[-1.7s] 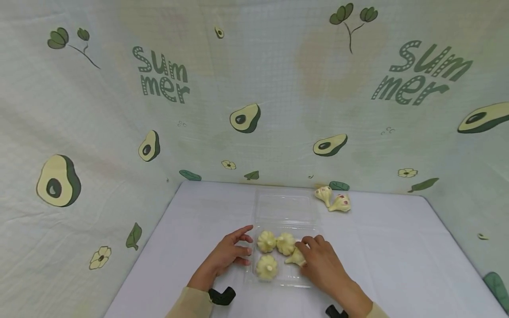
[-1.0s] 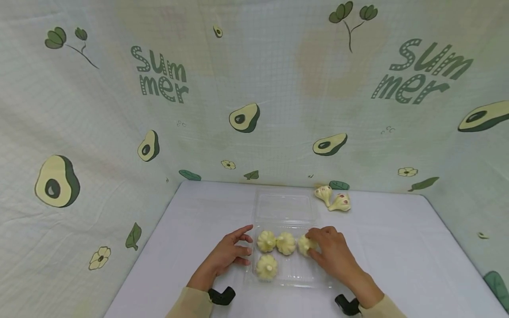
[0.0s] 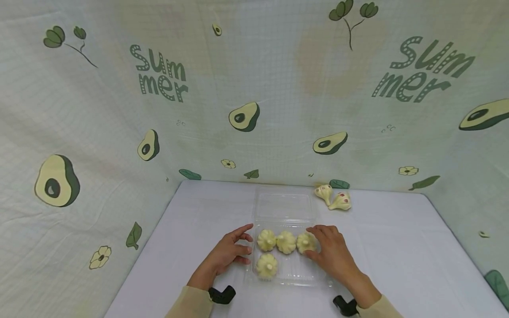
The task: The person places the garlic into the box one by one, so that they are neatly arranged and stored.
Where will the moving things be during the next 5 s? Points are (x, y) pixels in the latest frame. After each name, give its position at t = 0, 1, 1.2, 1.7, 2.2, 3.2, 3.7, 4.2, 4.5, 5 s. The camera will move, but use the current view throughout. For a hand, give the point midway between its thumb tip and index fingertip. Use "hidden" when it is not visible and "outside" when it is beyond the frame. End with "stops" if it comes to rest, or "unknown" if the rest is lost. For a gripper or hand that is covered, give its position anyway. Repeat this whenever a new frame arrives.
right hand: (309, 246) (323, 227) (328, 222) (338, 213) (346, 205) (346, 200) (344, 205) (352, 204) stops

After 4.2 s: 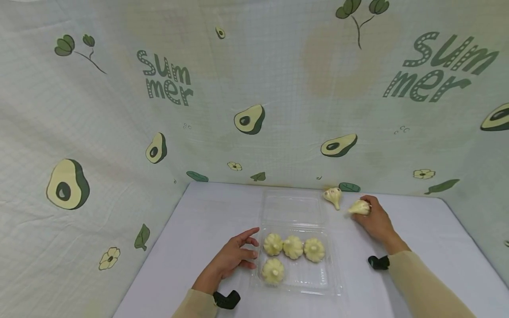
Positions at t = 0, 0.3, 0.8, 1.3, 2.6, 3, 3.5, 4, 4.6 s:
white garlic bulb: (361, 208) (362, 209) (361, 211) (357, 214) (356, 214) (353, 215) (346, 219) (335, 229) (315, 250)
right hand: (362, 209) (363, 210) (365, 212) (360, 211) (360, 215) (358, 217) (351, 220) (339, 231) (318, 252)

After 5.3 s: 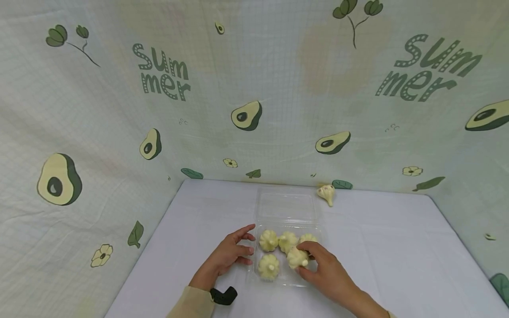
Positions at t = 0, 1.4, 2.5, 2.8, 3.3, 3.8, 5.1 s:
white garlic bulb: (297, 258) (290, 265) stops
right hand: (298, 263) (292, 270) (293, 267) (294, 267) (295, 264) (311, 245) (338, 190)

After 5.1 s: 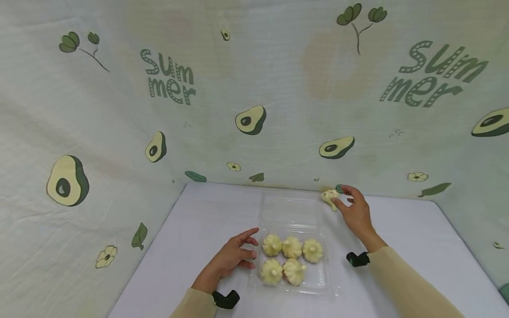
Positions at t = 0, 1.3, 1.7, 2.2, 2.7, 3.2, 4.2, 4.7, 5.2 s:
white garlic bulb: (330, 197) (330, 196) (332, 197) (335, 200) (338, 202) (340, 207) (344, 214) (348, 221) (344, 224)
right hand: (342, 194) (335, 196) (337, 198) (339, 201) (343, 204) (345, 207) (349, 212) (351, 219) (348, 219)

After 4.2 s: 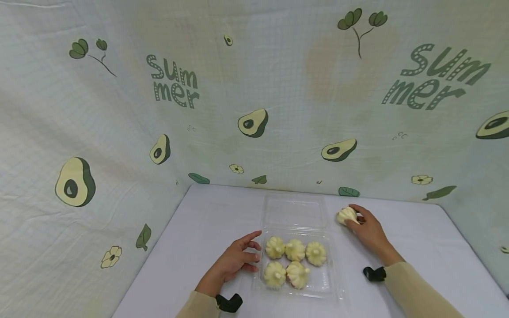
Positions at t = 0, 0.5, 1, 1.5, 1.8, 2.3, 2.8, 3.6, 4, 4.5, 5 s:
white garlic bulb: (347, 216) (350, 224) (347, 226) (340, 228) (339, 228) (337, 226) (335, 227) (339, 227) (342, 227) (346, 229) (348, 228)
right hand: (352, 215) (354, 222) (351, 222) (341, 227) (340, 227) (345, 224) (340, 226) (341, 229) (339, 228) (348, 230) (350, 228)

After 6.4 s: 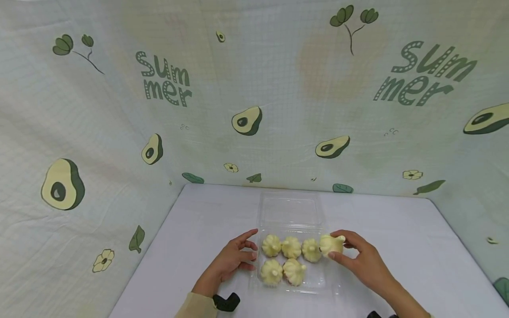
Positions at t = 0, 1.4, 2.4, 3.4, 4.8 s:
white garlic bulb: (331, 246) (317, 268) stops
right hand: (333, 247) (319, 273) (319, 276) (322, 276) (331, 257)

